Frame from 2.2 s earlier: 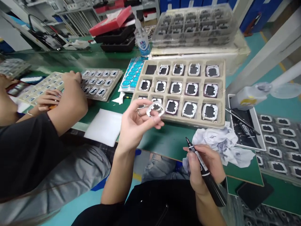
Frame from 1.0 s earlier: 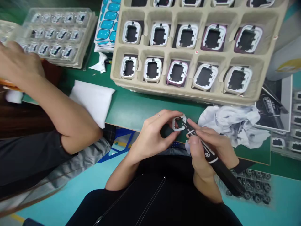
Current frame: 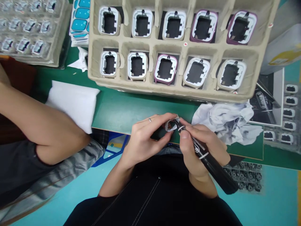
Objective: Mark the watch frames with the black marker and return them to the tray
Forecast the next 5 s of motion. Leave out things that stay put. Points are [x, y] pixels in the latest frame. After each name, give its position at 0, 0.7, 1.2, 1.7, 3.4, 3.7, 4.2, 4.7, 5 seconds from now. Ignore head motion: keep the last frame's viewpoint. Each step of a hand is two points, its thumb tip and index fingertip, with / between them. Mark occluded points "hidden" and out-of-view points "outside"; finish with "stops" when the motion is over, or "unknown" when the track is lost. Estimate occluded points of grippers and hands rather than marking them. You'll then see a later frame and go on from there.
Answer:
black marker: [206, 157] [209, 160] [209, 160] [216, 163] [216, 164] [211, 160] [208, 158] [209, 154] [210, 156]
white watch frame: [172, 124] [171, 124] [171, 124] hidden outside stops
white watch frame: outside outside outside outside [167, 120] [172, 123] stops
left hand: [171, 130]/[179, 118] [172, 132]/[177, 115] [174, 136]/[175, 115] [137, 108]/[122, 40] [176, 133]/[169, 111] [178, 132]/[176, 116] [177, 131]/[178, 117] stops
right hand: [181, 130]/[180, 130] [180, 130]/[182, 132] [181, 133]/[183, 131] [194, 138]/[200, 134] [193, 139]/[199, 137] [186, 135]/[190, 137] [182, 132]/[186, 134] [184, 128]/[188, 134] [184, 126]/[186, 136]

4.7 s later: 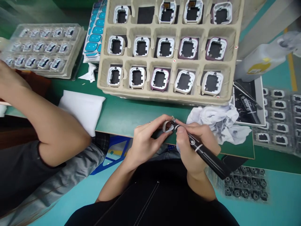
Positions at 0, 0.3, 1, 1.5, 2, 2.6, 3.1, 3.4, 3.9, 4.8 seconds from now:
black marker: [199, 149] [199, 151] [195, 151] [194, 157] [204, 154] [204, 155] [206, 154] [203, 154] [203, 155] [205, 159]
white watch frame: [169, 126] [169, 126] [168, 126] [170, 126] [167, 126] [167, 126] [152, 85] outside [144, 3] [142, 13]
white watch frame: [167, 13] [167, 13] [167, 13] [167, 13] [167, 13] [167, 13] [167, 13] [167, 13] [173, 14] [151, 123]
left hand: [171, 131]/[173, 119] [171, 131]/[173, 120] [173, 134]/[171, 118] [171, 131]/[173, 120] [175, 138]/[171, 117] [176, 141]/[169, 118] [165, 107]/[152, 66] [161, 18]/[144, 9] [168, 33]/[164, 31] [161, 134]/[146, 117]
right hand: [178, 128]/[180, 133] [177, 126]/[179, 135] [175, 128]/[177, 132] [175, 129]/[175, 138] [180, 132]/[182, 136] [181, 134]/[183, 138] [185, 133]/[190, 136] [186, 132]/[188, 138] [187, 133]/[188, 139] [182, 134]/[188, 137]

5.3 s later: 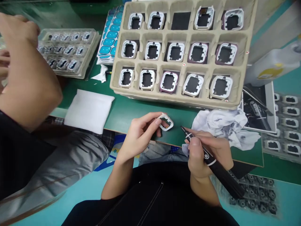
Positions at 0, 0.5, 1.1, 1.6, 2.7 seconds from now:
black marker: [213, 163] [211, 163] [209, 160] stops
white watch frame: [165, 122] [162, 125] [176, 128] stops
left hand: [162, 120]/[167, 116] [167, 133]/[164, 118] [181, 138]/[179, 123] stops
right hand: [189, 138]/[193, 141] [188, 138]/[191, 141] [183, 135]/[182, 141] [185, 135]/[186, 134] [185, 132]/[185, 136]

